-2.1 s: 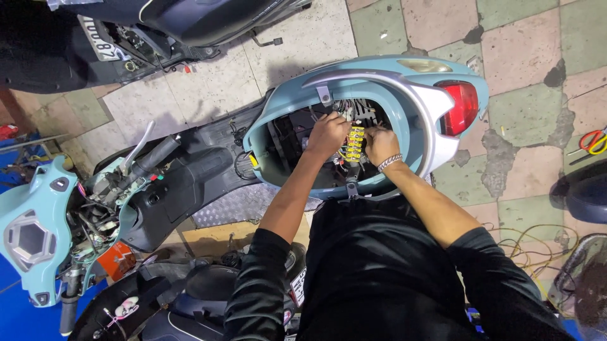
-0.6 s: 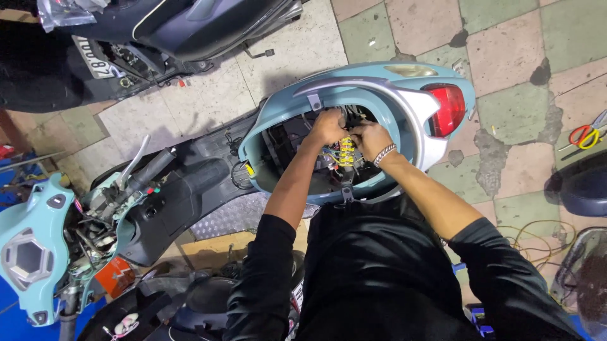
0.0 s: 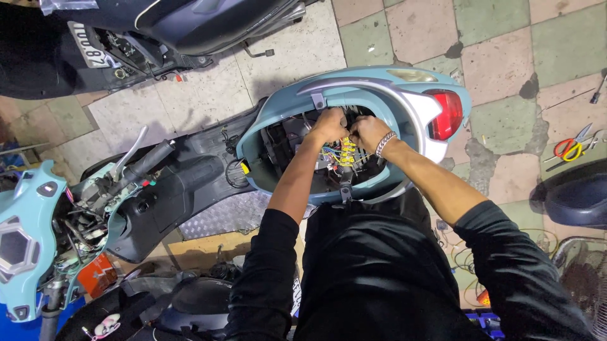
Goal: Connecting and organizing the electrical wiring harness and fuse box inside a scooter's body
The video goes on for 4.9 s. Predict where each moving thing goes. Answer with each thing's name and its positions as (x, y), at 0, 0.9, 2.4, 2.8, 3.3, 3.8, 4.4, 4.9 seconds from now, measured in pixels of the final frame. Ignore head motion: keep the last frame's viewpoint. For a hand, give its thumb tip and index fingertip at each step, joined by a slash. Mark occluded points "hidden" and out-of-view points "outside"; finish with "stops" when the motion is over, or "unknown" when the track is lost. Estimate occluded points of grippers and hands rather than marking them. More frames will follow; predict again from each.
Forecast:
left hand: (349, 135)/(346, 127) (347, 136)/(344, 129) (306, 155)/(304, 155) (331, 165)/(330, 164) (334, 166)/(332, 163) (343, 164)/(342, 158) (338, 166)/(337, 161) (347, 176)/(347, 172)
right hand: (352, 138)/(352, 135) (350, 144)/(352, 134) (367, 145)/(361, 143) (367, 142)/(362, 141) (361, 143)/(358, 137) (360, 147)/(357, 140) (359, 158)/(358, 140) (367, 156)/(358, 140)

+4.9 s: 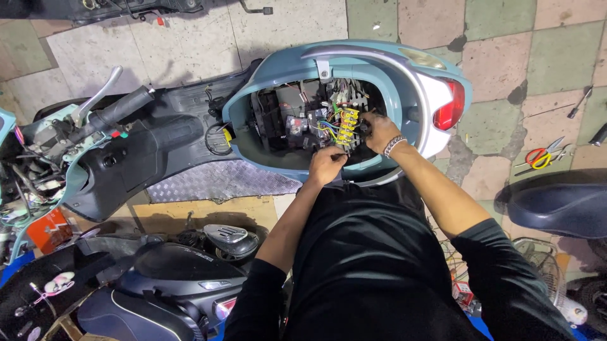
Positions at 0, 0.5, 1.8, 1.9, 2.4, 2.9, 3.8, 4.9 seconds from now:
bundle of multicolored wires with connectors: (325, 126) (326, 125) (334, 123) (334, 126) (333, 139) (332, 140) hidden hidden
left hand: (346, 155)/(346, 151) (342, 155)/(342, 151) (332, 122)/(333, 116) (339, 113)/(340, 106) (347, 112)/(351, 107) (341, 124)/(350, 107) (342, 129)/(349, 108) (341, 136)/(352, 106)
right hand: (368, 136)/(361, 118) (360, 145)/(362, 120) (358, 128)/(360, 123) (360, 126)/(361, 122) (361, 126)/(362, 123) (358, 135)/(356, 131) (357, 142)/(356, 135) (354, 150)/(360, 133)

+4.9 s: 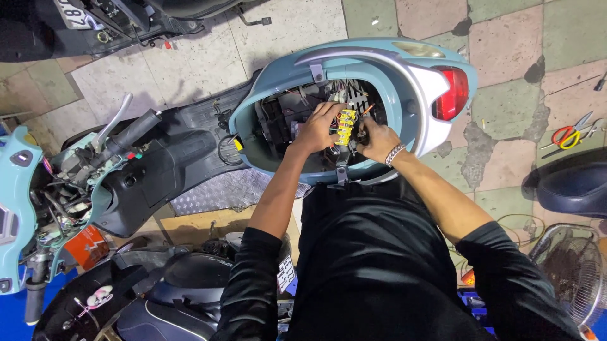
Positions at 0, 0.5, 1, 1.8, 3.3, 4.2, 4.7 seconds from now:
bundle of multicolored wires with connectors: hidden hidden hidden (329, 139) (328, 135) (327, 126) (327, 126)
left hand: (339, 137)/(347, 106) (338, 138)/(346, 108) (338, 136)/(346, 109) (339, 133)/(343, 111) (337, 133)/(344, 110) (328, 128)/(330, 107) (330, 137)/(330, 127)
right hand: (356, 149)/(361, 131) (356, 131)/(358, 118) (355, 131)/(356, 123) (355, 129)/(356, 123) (353, 126)/(358, 126) (357, 112)/(358, 115) (359, 136)/(360, 131)

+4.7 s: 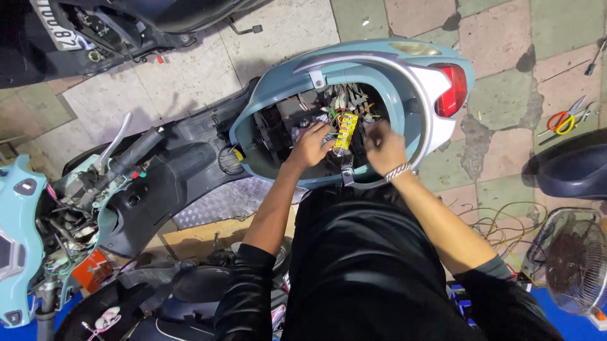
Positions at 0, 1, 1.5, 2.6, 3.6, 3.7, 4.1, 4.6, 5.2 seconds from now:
left hand: (335, 142)/(334, 131) (340, 138)/(340, 131) (347, 123)/(343, 123) (343, 120)/(342, 126) (344, 126)/(344, 126) (342, 124)/(343, 124) (341, 127)/(341, 126) (342, 125)/(342, 123) (343, 122)/(342, 122)

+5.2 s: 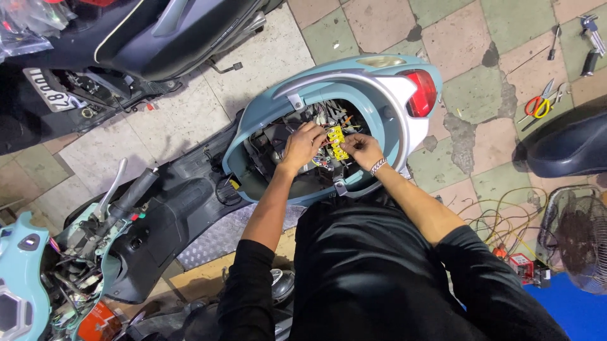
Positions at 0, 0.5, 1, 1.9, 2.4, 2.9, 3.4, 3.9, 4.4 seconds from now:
left hand: (326, 135)/(325, 136) (312, 129)/(311, 130) (330, 139)/(331, 135) (327, 134)/(326, 132) (329, 134)/(326, 136) (321, 135)/(319, 131) (326, 129)/(329, 124) (326, 136)/(327, 128) (325, 138)/(325, 133)

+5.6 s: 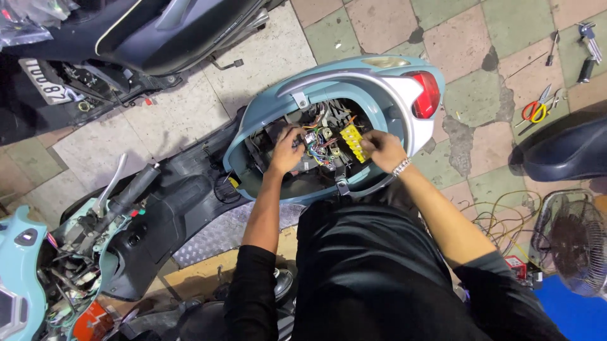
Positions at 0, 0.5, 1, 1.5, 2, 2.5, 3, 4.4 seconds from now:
yellow terminal block: (355, 143) (363, 155) (365, 154) (364, 154) (359, 159) (359, 164) (355, 171) (346, 132)
bundle of multicolored wires with connectors: (316, 144) (320, 145) (290, 137) (287, 135) (284, 132) (288, 133) (296, 136) (308, 124)
left hand: (304, 147)/(305, 133) (319, 160)/(312, 128) (292, 154)/(278, 116) (288, 151)/(269, 128) (277, 140)/(264, 132) (282, 148)/(280, 152) (322, 144)/(321, 139) (323, 129)/(323, 132)
right hand: (358, 142)/(360, 142) (370, 153)/(370, 154) (372, 152)/(371, 153) (371, 154)/(371, 154) (365, 158)/(365, 159) (364, 163)/(364, 164) (359, 175)/(361, 171) (335, 134)/(333, 131)

